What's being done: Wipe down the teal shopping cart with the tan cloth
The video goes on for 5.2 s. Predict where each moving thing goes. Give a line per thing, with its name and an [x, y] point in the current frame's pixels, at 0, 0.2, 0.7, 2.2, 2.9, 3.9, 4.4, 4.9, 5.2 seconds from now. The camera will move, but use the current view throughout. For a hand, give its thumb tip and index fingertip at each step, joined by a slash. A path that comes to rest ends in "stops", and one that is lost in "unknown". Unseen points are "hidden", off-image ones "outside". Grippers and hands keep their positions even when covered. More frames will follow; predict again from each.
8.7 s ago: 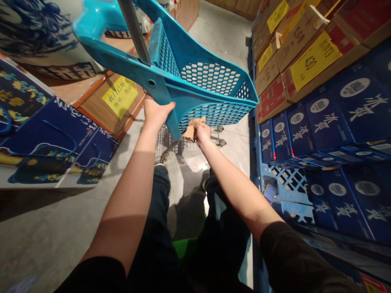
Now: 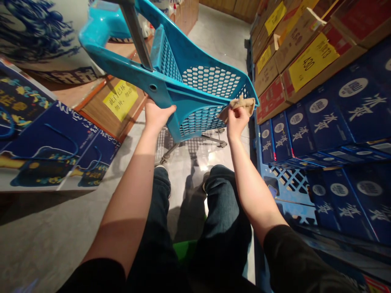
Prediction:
tan cloth: [241, 106] [234, 104] [211, 132] [219, 118] [218, 120] [214, 129] [226, 121] [219, 123] [217, 138]
right hand: [230, 107]/[228, 111] [220, 113]/[217, 115] [210, 141]/[207, 139] [212, 126]/[211, 128] [211, 128]/[208, 129] [209, 131]/[210, 131] [225, 120]/[225, 115] [213, 128]/[210, 126] [217, 130]/[218, 130]

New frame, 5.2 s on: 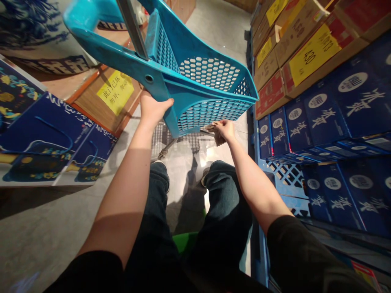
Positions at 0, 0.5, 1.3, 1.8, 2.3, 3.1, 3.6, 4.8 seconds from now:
tan cloth: [216, 133] [208, 132] [217, 120] [217, 132] [221, 124] [230, 108] [228, 121] [223, 125]
left hand: [172, 102]/[163, 90] [172, 102]/[162, 89] [172, 103]/[162, 90] [173, 105]/[162, 90] [203, 106]/[198, 79] [217, 91]/[212, 93] [215, 94]/[211, 96] [211, 95]/[211, 97]
right hand: [215, 125]/[217, 125] [209, 131]/[210, 128] [214, 126]/[216, 124] [218, 121]/[222, 124] unknown

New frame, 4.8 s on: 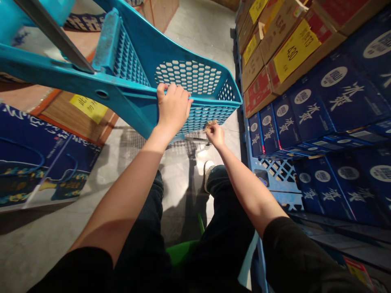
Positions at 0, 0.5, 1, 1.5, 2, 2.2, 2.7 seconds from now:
tan cloth: [211, 127] [216, 144] [215, 117] [208, 142] [214, 130] [211, 129] [200, 145]
left hand: [191, 99]/[192, 100] [203, 110]/[199, 98] [192, 102]/[193, 104] [192, 101]/[191, 104] [194, 103]/[194, 103] [193, 99]/[192, 103] [192, 103]/[193, 104]
right hand: [208, 136]/[206, 136] [211, 134]/[211, 131] [210, 124]/[209, 122] [207, 144]/[205, 143] [217, 127]/[216, 124] [212, 129]/[210, 125] [202, 142]/[200, 140]

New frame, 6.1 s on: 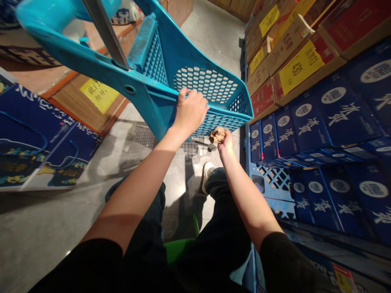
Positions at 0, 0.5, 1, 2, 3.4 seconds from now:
tan cloth: hidden [218, 136] [202, 140] [227, 141] [219, 140]

